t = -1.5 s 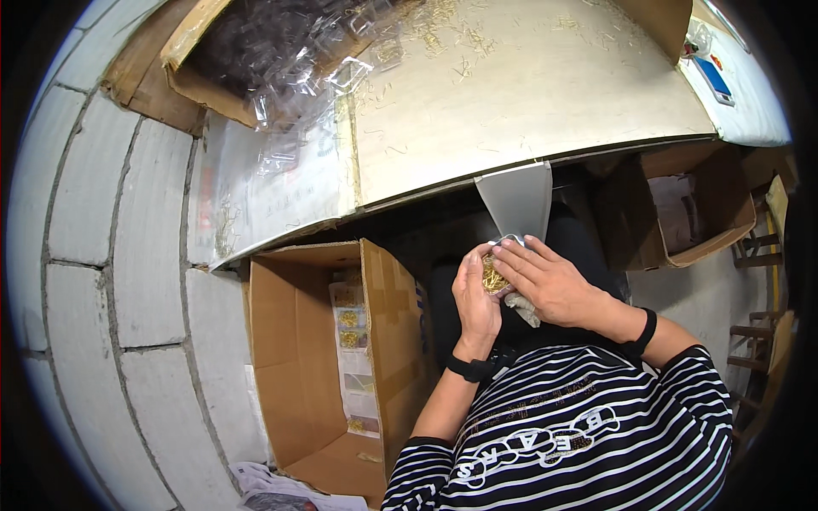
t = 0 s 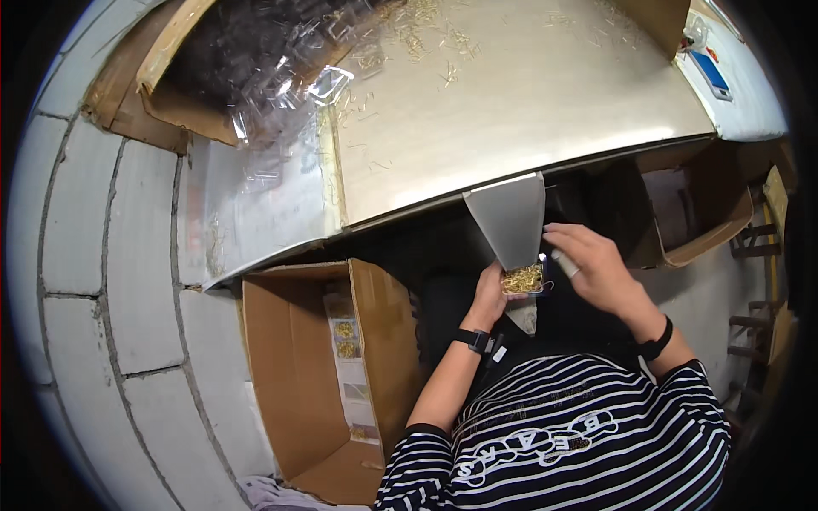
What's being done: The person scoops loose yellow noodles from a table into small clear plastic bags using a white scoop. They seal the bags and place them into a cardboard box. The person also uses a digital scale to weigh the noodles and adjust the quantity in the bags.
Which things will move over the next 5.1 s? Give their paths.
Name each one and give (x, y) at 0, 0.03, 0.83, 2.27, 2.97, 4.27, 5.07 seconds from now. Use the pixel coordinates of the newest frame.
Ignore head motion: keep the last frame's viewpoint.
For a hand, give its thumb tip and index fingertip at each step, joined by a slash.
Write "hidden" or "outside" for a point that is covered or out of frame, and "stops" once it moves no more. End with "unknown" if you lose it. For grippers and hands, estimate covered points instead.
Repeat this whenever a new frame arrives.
clear plastic pack for yellow pieces: (524, 277) (523, 280) (508, 294) (467, 286) (389, 386) hidden hidden
left hand: (501, 258)/(520, 260) (501, 258)/(521, 261) (495, 288)/(500, 274) (432, 274)/(459, 260) (377, 386)/(379, 382) (408, 142)/(384, 124) (354, 75)/(337, 83)
right hand: (561, 260)/(549, 236) (567, 258)/(557, 236) (530, 281)/(520, 259) (499, 310)/(473, 269) (537, 228)/(505, 199) (436, 50)/(432, 31) (452, 116)/(440, 86)

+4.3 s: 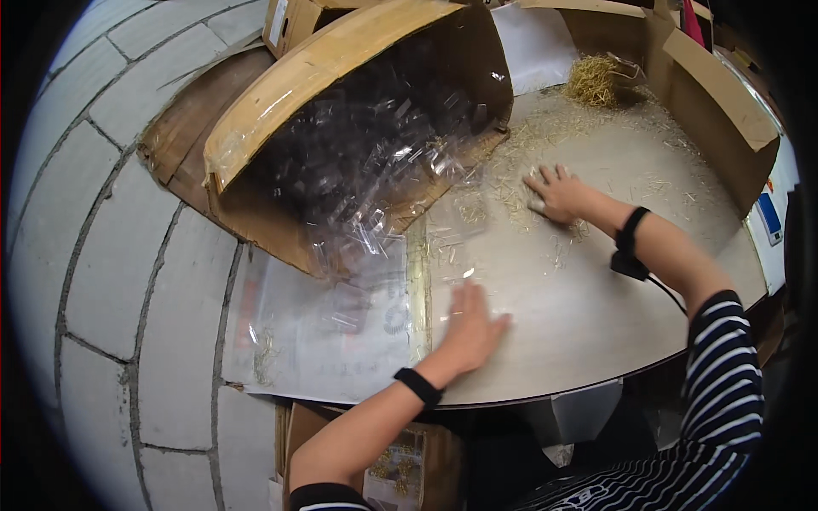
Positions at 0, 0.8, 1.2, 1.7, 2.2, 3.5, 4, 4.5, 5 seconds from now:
clear plastic pack for yellow pieces: hidden (436, 205) (467, 212) (516, 354) (507, 432) (565, 446) (558, 445) (571, 442) (564, 465)
left hand: (497, 316)/(473, 288) (443, 216)/(422, 220) (459, 211)/(454, 214) (504, 356)/(483, 341) (491, 435)/(487, 434) (554, 424)/(570, 427) (552, 431)/(558, 429) (559, 420)/(574, 420) (557, 444)/(569, 448)
right hand: (531, 205)/(527, 177) (545, 296)/(535, 255) (570, 300)/(566, 262) (606, 263)/(604, 239) (568, 295)/(575, 259) (619, 437)/(614, 423) (555, 339)/(562, 304) (635, 438)/(627, 420) (606, 455)/(604, 432)

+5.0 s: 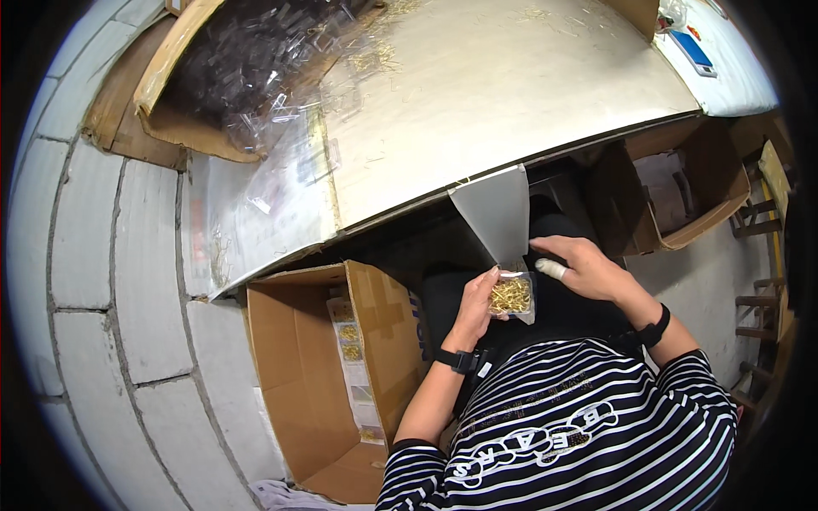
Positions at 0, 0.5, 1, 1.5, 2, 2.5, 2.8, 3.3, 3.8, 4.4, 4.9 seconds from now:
clear plastic pack for yellow pieces: (511, 295) (498, 266) (516, 274) (518, 261) (523, 271) (529, 286) (520, 277) (523, 277) (503, 274) (498, 268) (500, 275)
left hand: (495, 269)/(512, 275) (475, 250)/(494, 247) (502, 250)/(517, 255) (508, 231)/(524, 235) (493, 253)/(512, 250) (504, 258)/(526, 262) (492, 255)/(514, 253) (490, 256)/(515, 255) (479, 257)/(493, 250) (472, 258)/(483, 250) (479, 261)/(489, 253)
right hand: (544, 266)/(535, 242) (524, 287)/(507, 265) (520, 257)/(513, 245) (527, 251)/(530, 246) (512, 298)/(497, 254) (520, 261)/(516, 254) (534, 255)/(524, 246) (530, 251)/(524, 245) (515, 301)/(496, 262) (529, 292)/(518, 241) (516, 272)/(503, 236)

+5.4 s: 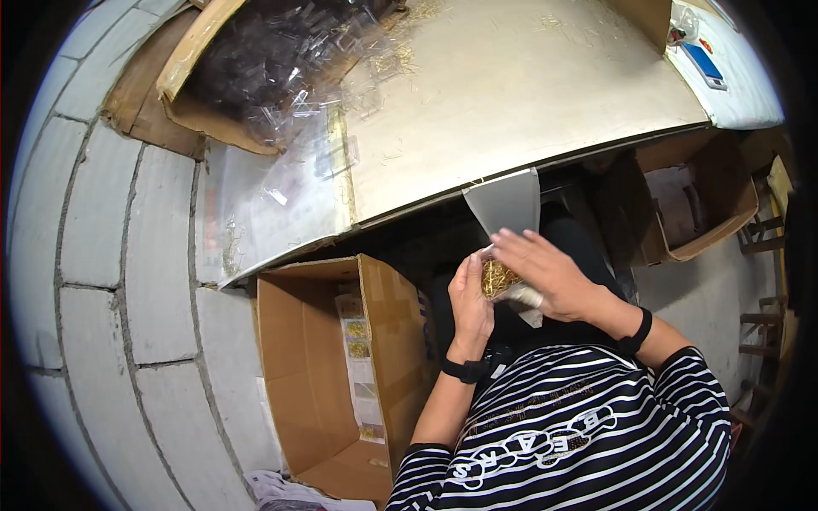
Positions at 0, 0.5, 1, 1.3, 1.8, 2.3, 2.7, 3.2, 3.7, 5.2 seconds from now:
clear plastic pack for yellow pieces: (500, 273) (487, 269) (451, 270) (355, 310) (372, 382) (393, 383) hidden hidden hidden hidden
clear plastic pack for yellow pieces: (335, 158) (335, 158) (335, 158) (335, 158) (335, 158) (335, 158) (335, 158) (335, 158) (349, 152) (406, 174)
left hand: (470, 256)/(490, 248) (455, 257)/(480, 245) (420, 262)/(438, 249) (318, 310)/(338, 292) (357, 385)/(362, 379) (376, 387)/(379, 383) (329, 358)/(334, 354) (298, 254)/(303, 251) (353, 163)/(333, 148) (411, 187)/(412, 174)
right hand: (513, 293)/(496, 250) (513, 299)/(488, 258) (471, 308)/(436, 283) (429, 300)/(379, 284) (490, 233)/(449, 212) (480, 265)/(447, 247) (575, 82)/(574, 50) (540, 19)/(545, 6) (440, 69)/(434, 53) (467, 137)/(433, 118)

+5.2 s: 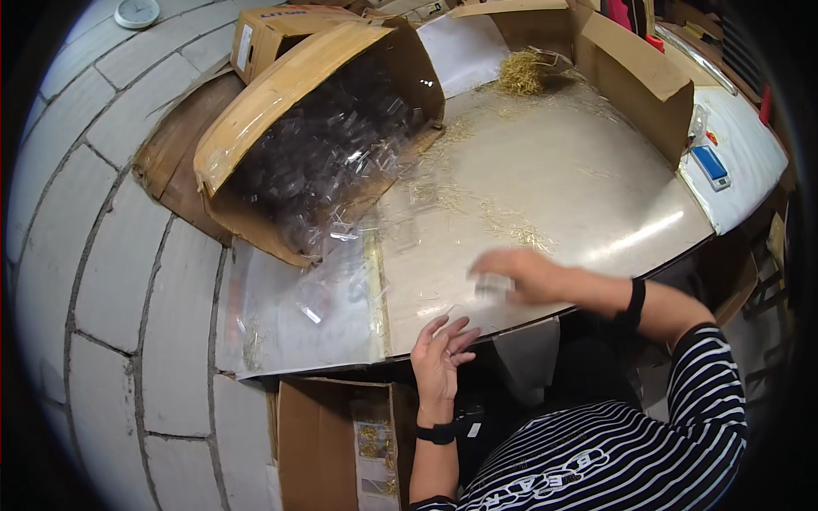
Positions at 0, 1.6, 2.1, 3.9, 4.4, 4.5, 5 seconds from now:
clear plastic pack for yellow pieces: (441, 319) (537, 393) (535, 397) (516, 401) (537, 395) (540, 394) (532, 399)
left hand: (445, 332)/(445, 316) (519, 375)/(537, 371) (512, 379)/(529, 379) (498, 386)/(512, 386) (519, 375)/(532, 372) stops
right hand: (500, 292)/(472, 274) (514, 321)/(512, 293) (573, 370)/(559, 358) (532, 285)/(531, 248) (550, 379)/(538, 352) (567, 382)/(550, 360) (536, 369)/(518, 344)

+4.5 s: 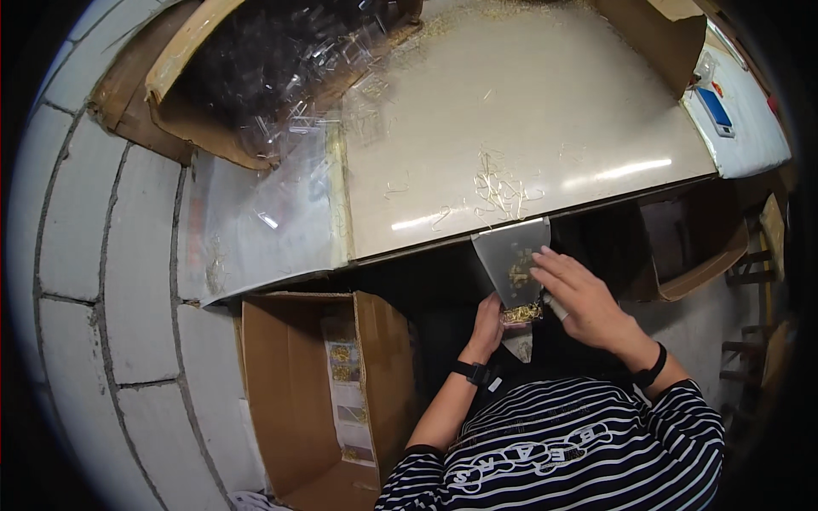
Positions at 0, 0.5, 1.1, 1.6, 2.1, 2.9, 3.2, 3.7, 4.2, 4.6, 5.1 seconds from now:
clear plastic pack for yellow pieces: (521, 313) (514, 318) (510, 337) (500, 328) (490, 323) (406, 338) (328, 363) (305, 372) (312, 397) (348, 408) (359, 394)
left hand: (499, 291)/(514, 288) (494, 293)/(509, 291) (490, 312)/(510, 317) (505, 346)/(496, 302) (465, 312)/(480, 299) (361, 332)/(390, 318) (313, 386)/(313, 350) (300, 387)/(294, 365) (309, 404)/(302, 394) (335, 413)/(338, 408) (352, 405)/(352, 405)
right hand: (557, 298)/(537, 269) (520, 280)/(499, 247) (557, 316)/(546, 298) (522, 332)/(503, 307) (510, 342)/(493, 307) (492, 303)/(467, 280) (486, 316)/(450, 300) (443, 351)/(414, 342) (441, 354)/(416, 346) (449, 358)/(431, 345) (454, 357)/(439, 346)

